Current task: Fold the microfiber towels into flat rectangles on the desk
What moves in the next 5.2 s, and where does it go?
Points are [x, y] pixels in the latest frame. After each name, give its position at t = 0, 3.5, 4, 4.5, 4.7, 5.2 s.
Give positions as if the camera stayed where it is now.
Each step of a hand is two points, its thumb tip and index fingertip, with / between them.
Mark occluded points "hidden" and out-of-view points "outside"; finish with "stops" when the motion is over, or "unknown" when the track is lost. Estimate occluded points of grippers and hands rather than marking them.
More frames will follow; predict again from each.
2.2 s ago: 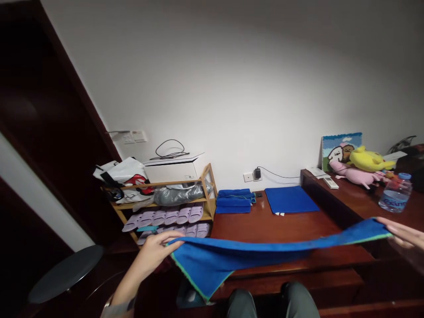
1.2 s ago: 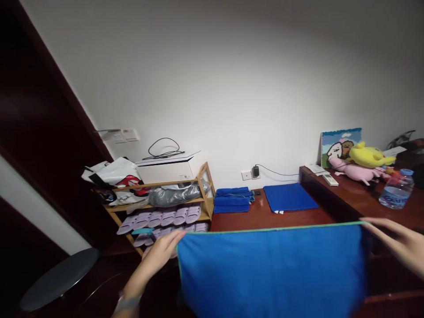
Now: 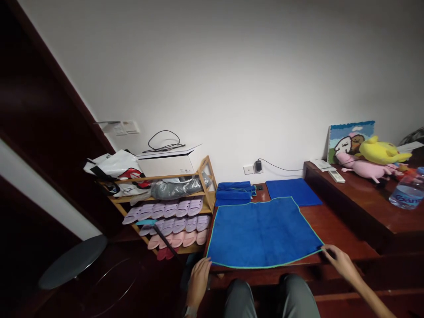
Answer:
blue microfiber towel with green trim: [262, 233] [233, 243] [233, 242] [222, 242] [212, 236] [247, 238]
right hand: [322, 249]/[321, 250] [217, 209]/[218, 209] [220, 213]/[216, 214] [230, 196]/[231, 197] [248, 190]/[249, 192] [294, 195]/[293, 197]

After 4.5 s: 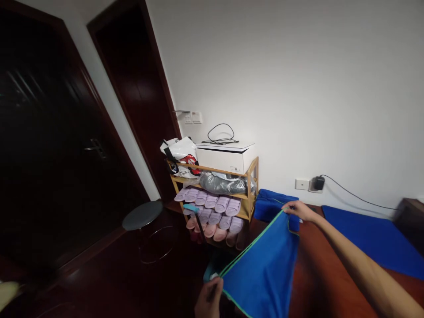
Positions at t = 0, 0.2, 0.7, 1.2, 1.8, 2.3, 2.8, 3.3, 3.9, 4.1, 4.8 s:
blue microfiber towel with green trim: [268, 269] [265, 265] outside [312, 271] [298, 272] [302, 275] [302, 274] [302, 276] [300, 273] [300, 273] [295, 272]
left hand: [221, 280]/[220, 281] [219, 262]/[215, 261] [234, 229]/[228, 224] [270, 210]/[269, 210] [261, 272]/[263, 257] [255, 284]/[254, 285] [254, 277]/[253, 275] [255, 288]/[261, 282] [267, 285]/[269, 268] [298, 266]/[300, 253] [272, 235]/[269, 225]
right hand: [282, 210]/[282, 211] [325, 220]/[318, 219] outside [354, 232]/[351, 234] [332, 296]/[333, 278] [340, 304]/[342, 287] [341, 305]/[342, 288] [345, 315]/[348, 295] [331, 275]/[335, 262] [321, 256]/[327, 246] [320, 255]/[325, 246]

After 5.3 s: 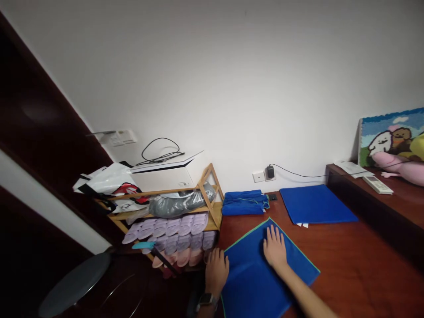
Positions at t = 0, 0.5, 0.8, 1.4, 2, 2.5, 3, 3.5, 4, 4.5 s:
blue microfiber towel with green trim: [262, 272] [265, 263] [267, 267] [266, 260] stops
left hand: [225, 256]/[226, 252] [242, 275]/[240, 256] [251, 285]/[249, 275] [280, 231]/[277, 222] [251, 228]/[250, 219] [275, 234]/[274, 225] [247, 231]/[244, 222] [281, 251]/[278, 238] [246, 251]/[244, 238] [277, 268]/[272, 252]
right hand: [265, 240]/[268, 229] [271, 248]/[270, 234] [281, 248]/[286, 235] [281, 232]/[281, 222] [278, 229]/[280, 219] [279, 229]/[280, 219] [279, 226]/[279, 217] [285, 250]/[285, 237] [285, 249]/[287, 237] [287, 263]/[286, 248]

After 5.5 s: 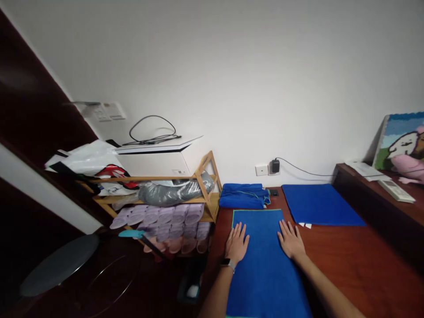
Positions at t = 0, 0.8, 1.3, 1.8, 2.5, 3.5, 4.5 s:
blue microfiber towel with green trim: [263, 258] [263, 258] [263, 258] [268, 271] outside hidden [331, 184]
left hand: [247, 236]/[245, 224] [242, 285]/[239, 265] outside/[238, 306] outside/[240, 316] outside unknown
right hand: [278, 233]/[280, 221] [288, 274]/[286, 256] outside/[294, 315] outside unknown

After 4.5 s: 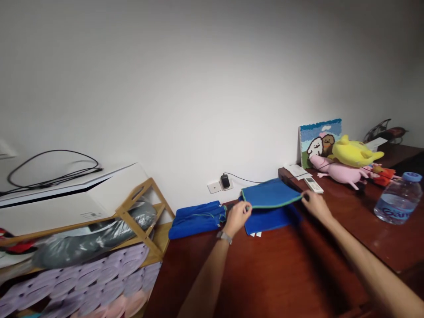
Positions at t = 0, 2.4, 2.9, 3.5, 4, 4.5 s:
blue microfiber towel with green trim: [272, 193] [277, 216] stops
plain blue microfiber towel: [194, 226] [186, 231] outside outside outside outside
right hand: [304, 198]/[300, 196] [202, 239]/[201, 240] outside outside outside outside

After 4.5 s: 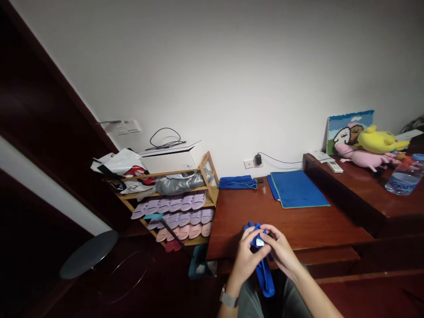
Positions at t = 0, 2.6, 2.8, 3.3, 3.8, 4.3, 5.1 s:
plain blue microfiber towel: [261, 258] [276, 257] [282, 253] [263, 190] [270, 226] [273, 227] [269, 225]
left hand: [261, 241]/[260, 230] [192, 226]/[187, 216] [203, 215]/[202, 212] [199, 194]/[200, 192] [221, 250]/[225, 245] [220, 252]/[223, 249] [227, 218]/[226, 211]
right hand: [262, 233]/[261, 227] [356, 249]/[368, 253] [346, 234]/[352, 236] [331, 184]/[329, 183] [335, 237]/[326, 232] [333, 240]/[328, 234] [281, 210]/[281, 203]

